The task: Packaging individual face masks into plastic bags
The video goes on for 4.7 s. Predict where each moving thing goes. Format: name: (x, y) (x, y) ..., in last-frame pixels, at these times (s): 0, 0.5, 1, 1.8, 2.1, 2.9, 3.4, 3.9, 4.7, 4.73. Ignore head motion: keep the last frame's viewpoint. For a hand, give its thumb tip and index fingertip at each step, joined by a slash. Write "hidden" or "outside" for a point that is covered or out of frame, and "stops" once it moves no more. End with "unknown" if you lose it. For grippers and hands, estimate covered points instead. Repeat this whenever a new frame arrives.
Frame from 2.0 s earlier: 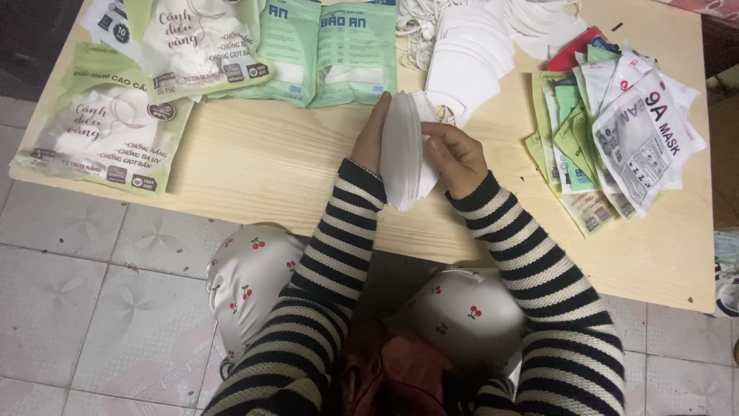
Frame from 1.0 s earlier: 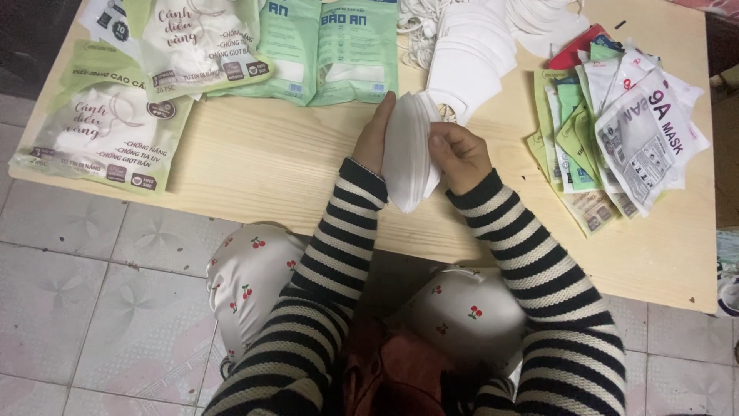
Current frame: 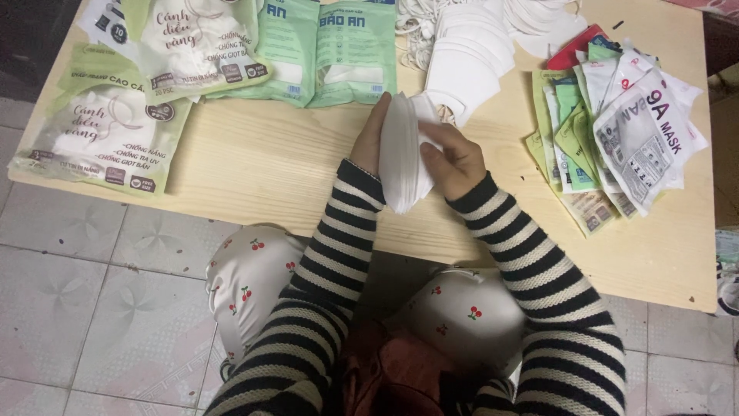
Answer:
stack of white face masks: (406, 153) (405, 153) (408, 151) (407, 152) (407, 151) (409, 151) (407, 151) (407, 151) (446, 127) (449, 125)
left hand: (390, 99)/(410, 107) (390, 95)/(408, 105) (388, 93)/(406, 103) (390, 95)/(410, 107) (389, 97)/(411, 107) (389, 93)/(407, 105) (391, 95)/(411, 105) (391, 94)/(411, 103) (422, 118)/(399, 96) (425, 121)/(409, 99)
right hand: (427, 144)/(421, 121) (422, 151)/(417, 124) (422, 155)/(415, 131) (427, 146)/(415, 128) (418, 160)/(416, 129) (418, 156)/(420, 120) (424, 146)/(422, 115) (419, 152)/(419, 122) (460, 124)/(480, 101) (466, 121)/(487, 100)

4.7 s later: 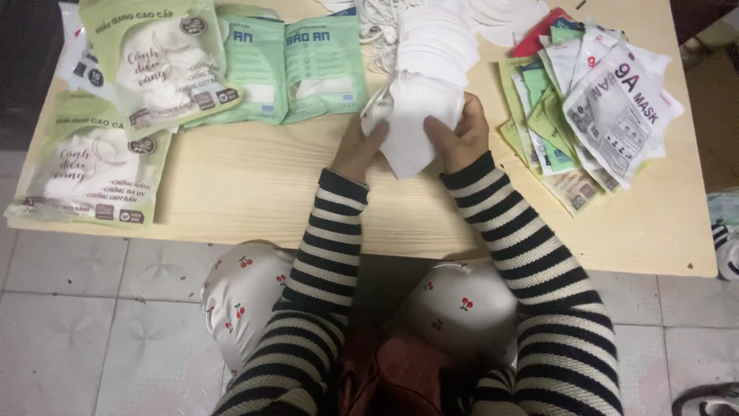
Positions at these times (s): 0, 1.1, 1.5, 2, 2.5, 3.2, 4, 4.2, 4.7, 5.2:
stack of white face masks: (416, 122) (341, 101) (319, 98) (381, 119) (518, 153) (514, 176) (463, 166) (460, 168) (456, 174) (400, 172)
9A MASK plastic bag: (624, 111) (630, 101) (559, 128) (415, 173) (397, 144) (389, 142) (395, 166) (397, 163) (386, 164) (373, 183)
left hand: (392, 122)/(376, 103) (348, 114)/(354, 104) (330, 114)/(328, 97) (384, 141)/(365, 101) (451, 165)/(433, 122) (439, 177)/(437, 154) (430, 167)/(429, 146) (433, 171)/(431, 146) (447, 188)/(440, 129) (457, 172)/(447, 190)
right hand: (429, 117)/(448, 94) (586, 147)/(584, 142) (522, 114)/(530, 80) (449, 102)/(421, 105) (505, 170)/(523, 143) (513, 183)/(525, 163) (457, 180)/(463, 157) (455, 187)/(460, 164) (448, 209)/(443, 190) (439, 193)/(436, 186)

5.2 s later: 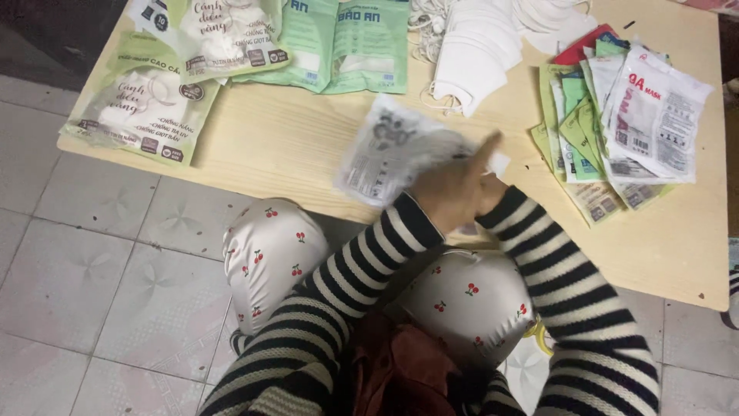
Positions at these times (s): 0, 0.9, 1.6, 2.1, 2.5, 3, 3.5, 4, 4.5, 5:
stack of white face masks: (433, 156) (470, 74) (358, 53) (370, 56) (385, 52) hidden hidden hidden hidden hidden
9A MASK plastic bag: (410, 156) (469, 88) (358, 55) (376, 48) (389, 50) (364, 49) (363, 56) stops
small stack of white face masks: hidden hidden hidden hidden hidden hidden (462, 91) (462, 91) (469, 102) (447, 130)
left hand: (491, 158)/(478, 175) (377, 104)/(373, 95) (300, 69)/(321, 79) (303, 99)/(298, 111) (307, 91)/(302, 97) (310, 103)/(299, 107) (420, 91)/(422, 92) (414, 101)/(420, 99) (430, 99)/(414, 88) (417, 111)/(427, 105)
right hand: (467, 181)/(465, 175) (483, 102)/(483, 103) (388, 87)/(403, 71) (393, 70)/(399, 55) (409, 65)/(415, 55) (391, 45)/(414, 45) (481, 79)/(504, 57) (476, 94)/(497, 71) (478, 108)/(484, 97) (478, 81)/(492, 73)

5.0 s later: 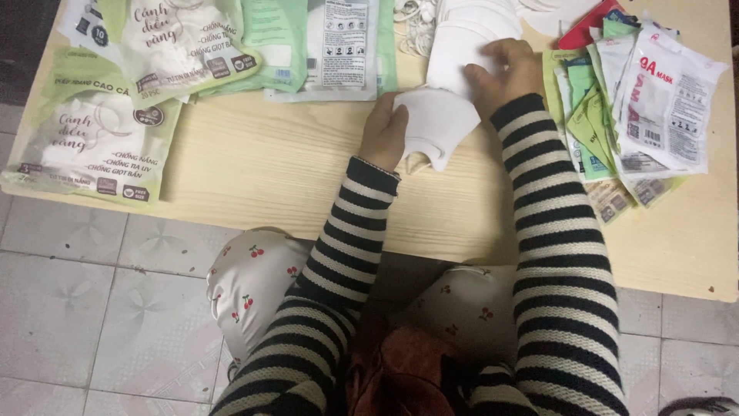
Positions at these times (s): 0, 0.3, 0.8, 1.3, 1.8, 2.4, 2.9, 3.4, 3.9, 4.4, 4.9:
small stack of white face masks: (434, 124) (428, 123) (428, 122) (428, 122) (427, 123) (414, 128) (423, 130) (425, 130) (424, 127) (426, 122) (424, 120)
white folded face mask: hidden (454, 60) (454, 60) (455, 58) (458, 65) (442, 116) (432, 125) hidden hidden hidden hidden
left hand: (400, 105)/(411, 95) (396, 102)/(407, 90) (394, 95)/(408, 91) (394, 96)/(408, 91) (394, 97)/(407, 92) (390, 93)/(408, 89) (393, 96)/(407, 92) (389, 99)/(400, 88) (386, 95)/(391, 82) (388, 99)/(397, 83) (394, 98)/(409, 96)
right hand: (466, 65)/(483, 54) (463, 71)/(493, 42) (456, 73)/(479, 42) (455, 79)/(480, 40) (462, 75)/(480, 56) (447, 91)/(452, 99) (429, 103)/(435, 109) (434, 108)/(439, 112) (426, 106)/(435, 111) (426, 101)/(437, 107) (459, 63)/(462, 66)

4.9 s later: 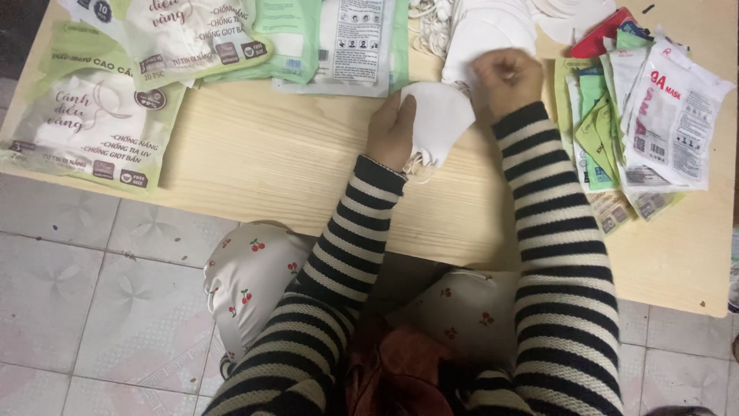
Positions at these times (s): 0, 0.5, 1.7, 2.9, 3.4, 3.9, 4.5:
white folded face mask: hidden hidden (483, 42) (460, 112) (444, 120) hidden hidden
white folded face mask: hidden hidden hidden hidden hidden (490, 45) (512, 50)
left hand: (408, 95)/(423, 94) (408, 94)/(412, 84) (407, 95)/(419, 88) (404, 89)/(401, 75) (412, 97)/(418, 87) (413, 97)/(422, 87) (408, 95)/(415, 84)
right hand: (475, 63)/(479, 66) (506, 45)/(510, 47) (482, 59)/(512, 34) (484, 95)/(489, 94) (468, 95)/(478, 104) (486, 66)/(538, 28) (547, 41)/(554, 40)

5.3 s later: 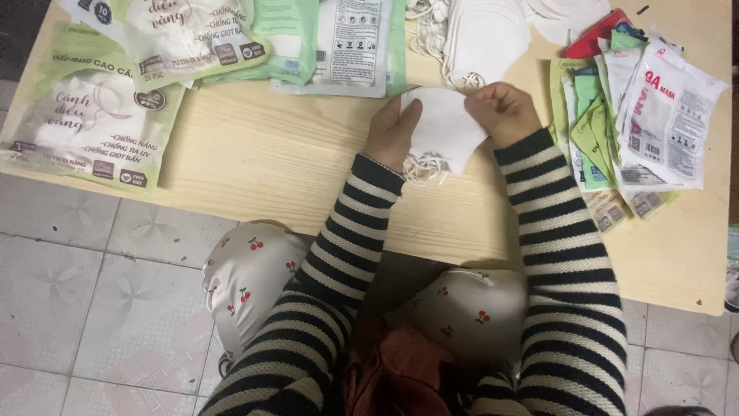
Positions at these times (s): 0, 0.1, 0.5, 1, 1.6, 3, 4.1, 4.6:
small stack of white face masks: (440, 127) (441, 128) (441, 125) (435, 124) (429, 128) (446, 144) (429, 139) (430, 140)
white folded face mask: hidden hidden (487, 39) (504, 42) (450, 122) hidden hidden hidden
white folded face mask: hidden hidden hidden hidden hidden hidden (487, 85) (451, 133)
pile of white face masks: (488, 37) (488, 37) (488, 37) (488, 37) (488, 37) (485, 82) (475, 81) (475, 81)
left hand: (418, 100)/(421, 86) (416, 101)/(423, 94) (414, 98)/(425, 91) (410, 98)/(418, 88) (406, 93)/(404, 78) (425, 111)/(432, 108) (412, 112)/(419, 107) (410, 107)/(420, 100)
right hand: (466, 99)/(474, 97) (481, 80)/(487, 84) (477, 63)/(532, 22) (539, 32)/(550, 32) (469, 102)/(478, 99) (486, 82)/(517, 61) (518, 72)/(522, 72) (465, 110)/(472, 112)

